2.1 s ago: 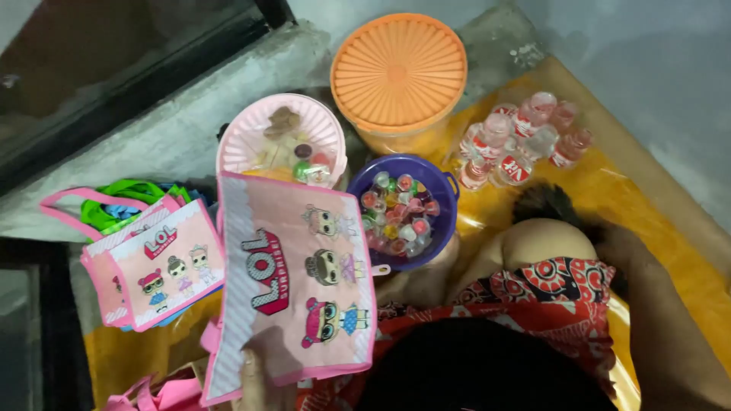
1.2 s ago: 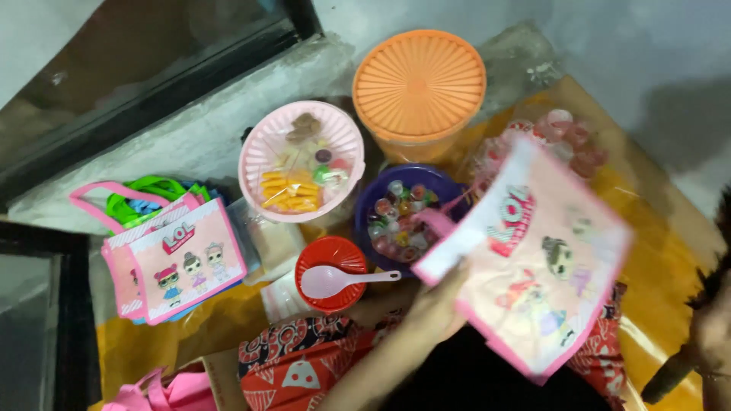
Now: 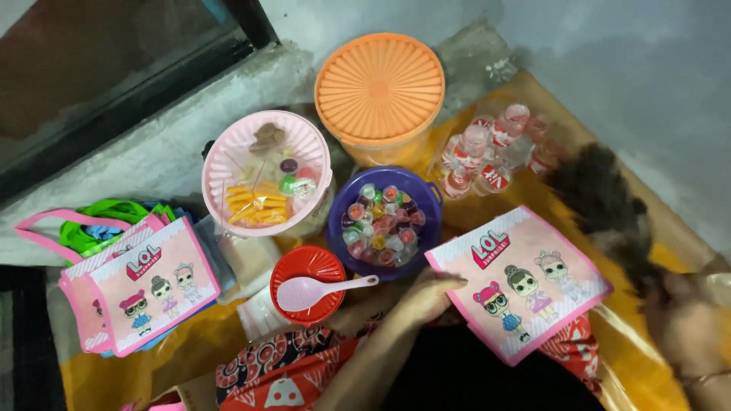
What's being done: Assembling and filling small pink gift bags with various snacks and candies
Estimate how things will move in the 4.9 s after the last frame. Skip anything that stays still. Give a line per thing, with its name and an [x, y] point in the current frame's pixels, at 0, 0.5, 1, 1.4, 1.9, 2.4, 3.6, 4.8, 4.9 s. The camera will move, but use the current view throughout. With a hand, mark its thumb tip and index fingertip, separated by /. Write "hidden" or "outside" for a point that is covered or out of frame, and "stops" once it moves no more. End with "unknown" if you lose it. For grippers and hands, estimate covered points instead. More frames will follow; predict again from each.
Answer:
pink LOL Surprise gift bag: [520, 283] [517, 281] [511, 274] [539, 247] [521, 263] [520, 266] [499, 256] [475, 248] [476, 251]
dark feather duster with green handle: [626, 245] [616, 242] [631, 243] [631, 248] [630, 255] [615, 251] [567, 191] [548, 184] [537, 193]
left hand: [467, 282]/[470, 274] [451, 254]/[452, 236] [457, 259]/[463, 246] [513, 313]/[537, 312] [485, 327]/[516, 320] [499, 334]/[511, 331] [489, 303]/[514, 289] [512, 315]/[524, 309] [501, 323]/[518, 313]
right hand: [646, 283]/[647, 282] [635, 285]/[636, 269] [652, 278]/[650, 271] [639, 286]/[625, 273] [649, 285]/[646, 281] [631, 273]/[635, 271] [565, 245]/[571, 226] [527, 242]/[546, 240] [529, 249]/[539, 237]

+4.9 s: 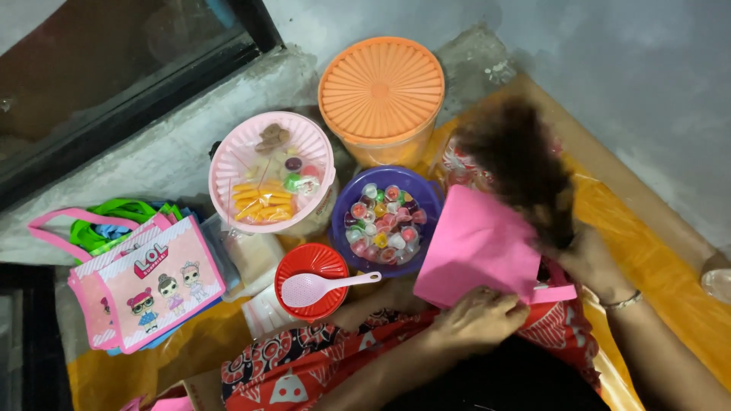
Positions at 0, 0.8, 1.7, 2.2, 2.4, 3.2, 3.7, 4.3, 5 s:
pink LOL Surprise gift bag: [480, 249] [488, 254] [504, 228] [513, 267] [516, 269] [487, 265] [494, 266] [419, 251] [440, 270]
dark feather duster with green handle: [539, 192] [556, 251] [599, 244] [619, 241] [629, 225] [581, 257] [569, 242] [552, 221] [515, 202]
left hand: [505, 320]/[521, 310] [506, 328]/[528, 318] [467, 224]/[481, 213] [449, 258]/[455, 252] [453, 258]/[456, 248] [434, 248]/[438, 239] [442, 252]/[444, 239] [394, 252]/[399, 234] [415, 281]/[422, 260]
right hand: [532, 246]/[542, 235] [588, 275]/[576, 268] unknown

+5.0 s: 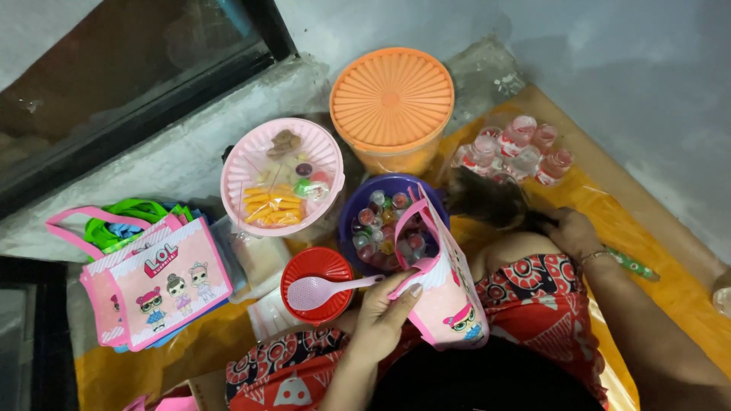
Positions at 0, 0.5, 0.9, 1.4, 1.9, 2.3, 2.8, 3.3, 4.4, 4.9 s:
pink LOL Surprise gift bag: [443, 280] [454, 258] [434, 252] [417, 263] [414, 231] [420, 266] [412, 263] [460, 305] [434, 302] [447, 273]
dark feather duster with green handle: [520, 215] [538, 251] stops
left hand: [418, 290]/[425, 269] [467, 330]/[496, 286] [430, 277]/[414, 255] [429, 282]/[419, 272] [406, 286]/[368, 248] [431, 279]/[400, 253] [317, 300]/[322, 274] [386, 279]/[390, 224] [407, 271]/[383, 282] [416, 277]/[395, 287]
right hand: [539, 225]/[539, 214] [465, 247]/[485, 267] [447, 273]/[452, 273] [425, 302]/[414, 283] [479, 217]/[483, 229] [444, 248]/[453, 255] [466, 232]/[478, 243] [452, 259]/[465, 267] [450, 250]/[450, 244] [417, 306]/[422, 300]

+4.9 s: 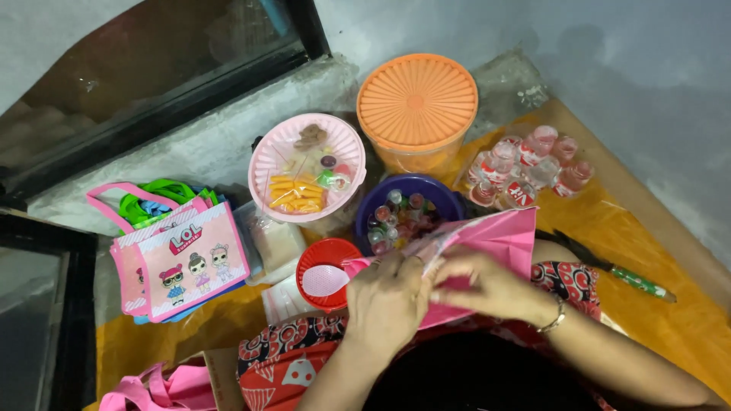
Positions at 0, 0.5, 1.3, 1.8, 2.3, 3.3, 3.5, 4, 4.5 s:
pink LOL Surprise gift bag: [463, 265] [466, 276] [515, 327] [500, 289] [488, 326] [503, 232] [497, 225] [473, 190] [462, 195]
left hand: [433, 265]/[412, 274] [431, 274]/[414, 280] [420, 277]/[404, 294] [429, 270]/[404, 291] [420, 295]/[411, 271] [453, 234]/[449, 237] [451, 226]/[450, 228] [405, 200]/[407, 159] [437, 207]/[435, 164]
right hand: [431, 295]/[436, 290] [474, 271]/[458, 261] [494, 248]/[477, 252] [538, 227]/[533, 156] [533, 287]/[541, 292] [469, 277]/[468, 262] [480, 273]/[477, 260] [568, 323]/[555, 317] [557, 279]/[578, 243]

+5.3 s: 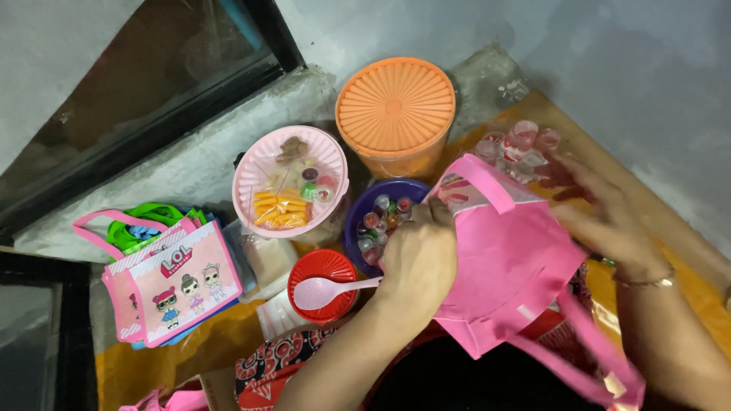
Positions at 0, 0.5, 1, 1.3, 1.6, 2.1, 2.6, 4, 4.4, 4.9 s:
pink LOL Surprise gift bag: [503, 251] [481, 234] [426, 201] [415, 204] [412, 188] [554, 107] [545, 123] [451, 159] [450, 149] [454, 197]
dark feather duster with green handle: [570, 249] [571, 248] [586, 250] [605, 221] [654, 146] hidden hidden [544, 267] [558, 252] [580, 231]
left hand: [433, 232]/[430, 198] [423, 220]/[417, 187] [364, 181]/[352, 158] [359, 183]/[342, 163] [361, 166]/[345, 147] [492, 234]/[511, 206] [538, 245]/[534, 243] [461, 199]/[465, 172] [427, 204]/[435, 164] [465, 231]/[476, 199]
right hand: [549, 209]/[546, 151] [585, 264]/[584, 261] [612, 266]/[631, 274] unknown

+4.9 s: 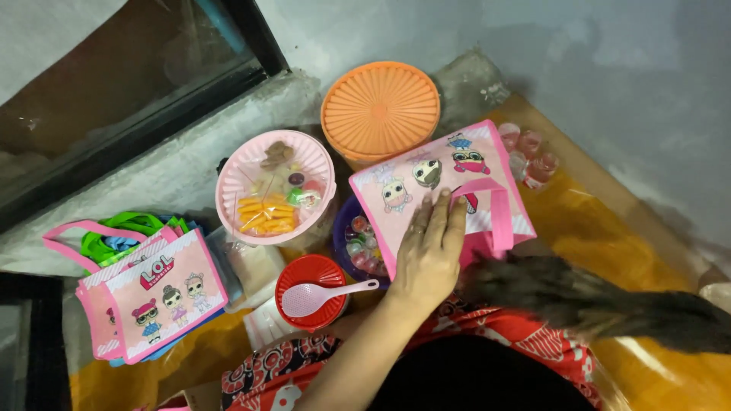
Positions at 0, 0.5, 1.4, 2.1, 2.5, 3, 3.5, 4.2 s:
pink LOL Surprise gift bag: [443, 196] [446, 262] [481, 295] [396, 255] [390, 269] [382, 277] [341, 275] [262, 353]
dark feather duster with green handle: [562, 229] [583, 208] [532, 256] [535, 228] [512, 234] [495, 231] [482, 263] [482, 263]
left hand: [454, 229]/[464, 198] [470, 283]/[471, 268] [463, 310]/[478, 295] [320, 281]/[325, 269] [312, 295]/[313, 275] [308, 304]/[307, 280] [273, 321]/[270, 297] [185, 382]/[185, 362]

